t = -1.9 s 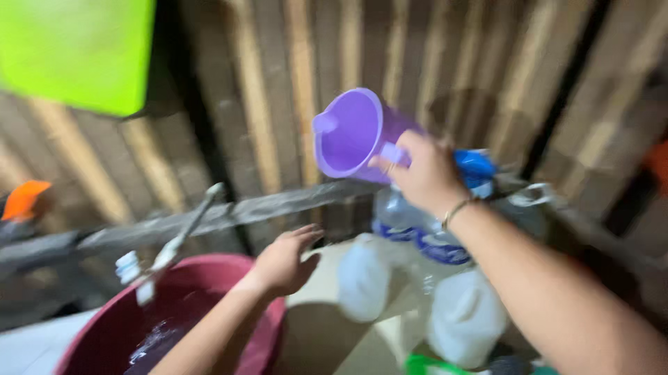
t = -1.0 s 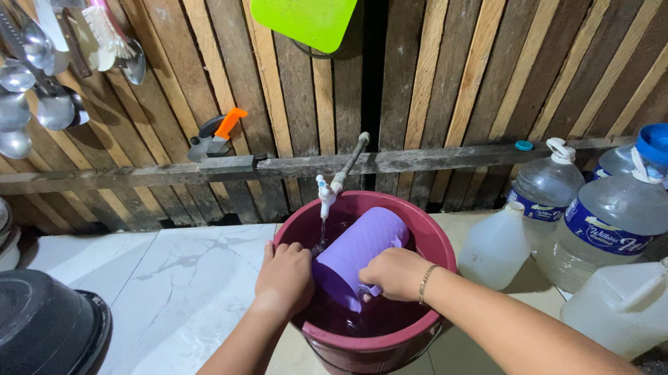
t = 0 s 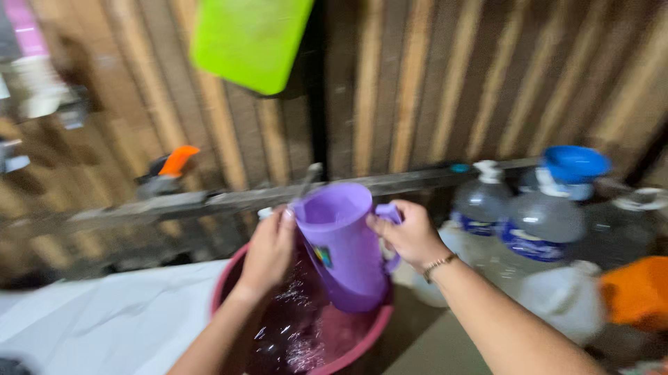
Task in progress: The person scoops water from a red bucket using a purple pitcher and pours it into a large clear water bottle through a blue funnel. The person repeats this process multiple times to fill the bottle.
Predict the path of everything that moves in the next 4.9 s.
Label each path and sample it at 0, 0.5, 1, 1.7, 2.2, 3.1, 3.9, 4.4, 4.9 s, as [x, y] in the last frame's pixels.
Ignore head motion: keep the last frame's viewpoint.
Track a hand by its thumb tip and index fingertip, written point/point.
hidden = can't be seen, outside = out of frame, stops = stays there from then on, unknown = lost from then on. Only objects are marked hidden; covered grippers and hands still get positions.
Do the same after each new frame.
purple plastic pitcher: [344, 246] [568, 166] [648, 184] [648, 190] [651, 192] [664, 186] [667, 181] stops
blue funnel: [575, 166] [562, 169] [549, 172] [544, 170] [547, 168] [550, 168] [553, 163] stops
left hand: [288, 212]/[289, 206] [474, 187]/[463, 168] [537, 185]/[529, 159] [534, 186]/[523, 173] [537, 182]/[526, 172] [538, 180]/[528, 172] [544, 176]/[533, 169] stops
right hand: [367, 219]/[378, 223] [601, 112]/[606, 123] [657, 132]/outside [640, 137]/[653, 139] [640, 140]/[652, 141] [651, 131]/[663, 132] [652, 127]/outside [646, 125]/[660, 128] [645, 125]/[659, 125]

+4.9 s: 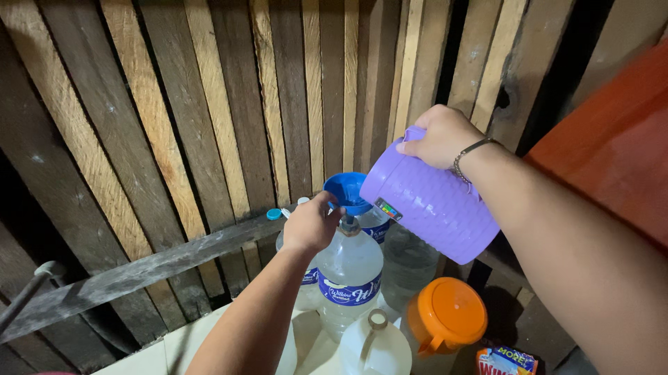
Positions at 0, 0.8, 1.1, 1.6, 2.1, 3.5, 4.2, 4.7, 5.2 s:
purple plastic pitcher: [430, 199] [413, 199] [410, 216] [394, 329] outside outside outside outside outside
blue funnel: [348, 193] [346, 185] [331, 189] [282, 314] outside outside outside stops
left hand: [344, 211]/[334, 204] [340, 210]/[331, 201] [330, 222]/[318, 215] [281, 365]/[266, 352] outside outside outside outside outside
right hand: [401, 150]/[413, 147] [432, 150]/[440, 158] [441, 178]/[446, 186] [434, 298]/[441, 310] outside outside outside outside outside

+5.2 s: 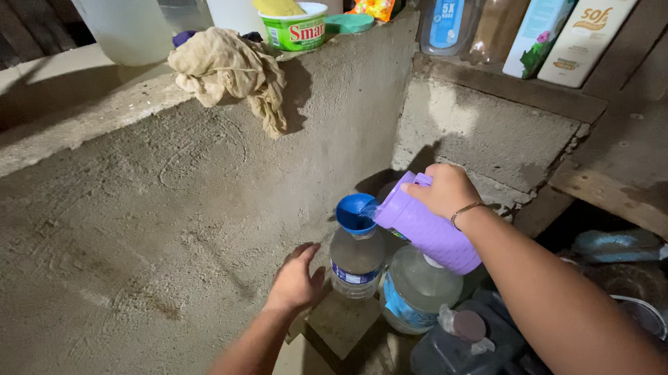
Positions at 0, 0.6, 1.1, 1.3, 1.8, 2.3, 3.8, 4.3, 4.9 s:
purple plastic pitcher: [428, 224] [432, 223] [435, 219] [432, 221] [425, 216] [425, 209] [426, 199] [422, 190] [410, 180]
left hand: [321, 273]/[316, 245] [324, 266]/[318, 239] [331, 271]/[324, 244] [340, 269]/[333, 239] [360, 275]/[357, 232] [362, 275]/[357, 233] [359, 275]/[354, 235] [360, 275]/[355, 236] [356, 267]/[348, 227]
right hand: [406, 189]/[430, 188] [408, 187]/[432, 184] [406, 182]/[426, 171] [402, 184]/[424, 178] [391, 187]/[410, 180] [388, 188]/[405, 181] [379, 196]/[394, 187] [378, 201]/[390, 191] [398, 182]/[414, 178]

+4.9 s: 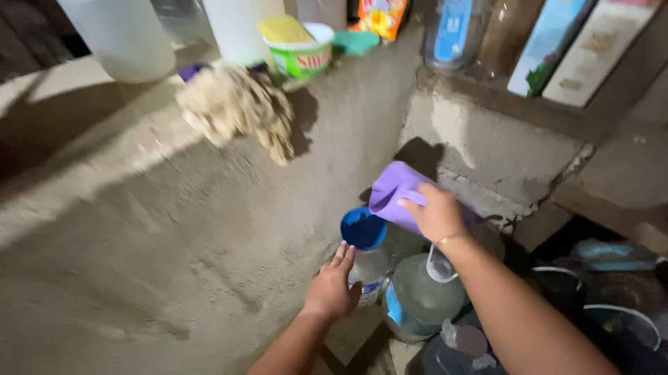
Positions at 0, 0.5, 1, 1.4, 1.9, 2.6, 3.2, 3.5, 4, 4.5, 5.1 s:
purple plastic pitcher: [412, 200] outside outside outside outside outside outside outside outside [424, 152] [426, 244]
left hand: [357, 288]/[350, 246] [9, 151]/outside outside outside outside outside outside outside outside [360, 219]/[356, 180] [349, 285]/[353, 263]
right hand: [400, 202]/[416, 198] outside outside outside outside outside outside outside outside [488, 128]/[489, 150] [449, 231]/[458, 241]

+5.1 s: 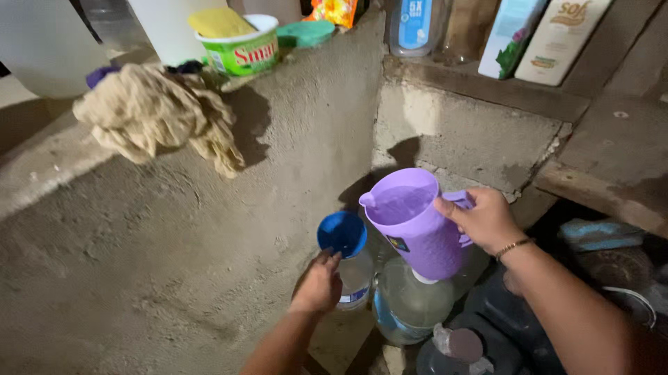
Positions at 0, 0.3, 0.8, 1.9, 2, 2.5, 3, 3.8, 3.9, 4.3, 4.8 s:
purple plastic pitcher: [414, 223] [423, 236] [430, 241] [432, 239] [432, 240] [430, 239] [431, 240] [432, 248] [432, 246] [430, 241] [431, 240]
left hand: [335, 276]/[339, 253] [336, 277]/[337, 250] [343, 287]/[337, 250] stops
right hand: [438, 205]/[450, 215] [433, 214]/[449, 224] [437, 218]/[452, 224] [430, 216]/[444, 217] [429, 216]/[442, 218] [427, 215]/[446, 218] [426, 214]/[447, 220] [418, 222]/[438, 224] [419, 220]/[438, 223] [417, 214]/[437, 216] [414, 212]/[435, 212]

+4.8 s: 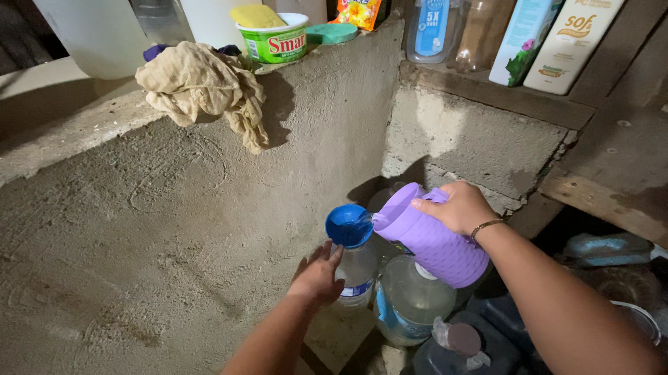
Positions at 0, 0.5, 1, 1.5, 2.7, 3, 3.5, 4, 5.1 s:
purple plastic pitcher: [431, 235] [429, 234] [432, 232] [433, 232] [433, 227] [435, 224] [433, 223] [433, 221] [433, 217]
right hand: [416, 206]/[436, 209] [411, 205]/[431, 209] [410, 204]/[430, 207] [410, 204]/[430, 205] [405, 199]/[426, 196] [406, 197]/[427, 190] [403, 195]/[425, 188] [404, 195]/[426, 189] [398, 192]/[418, 181]

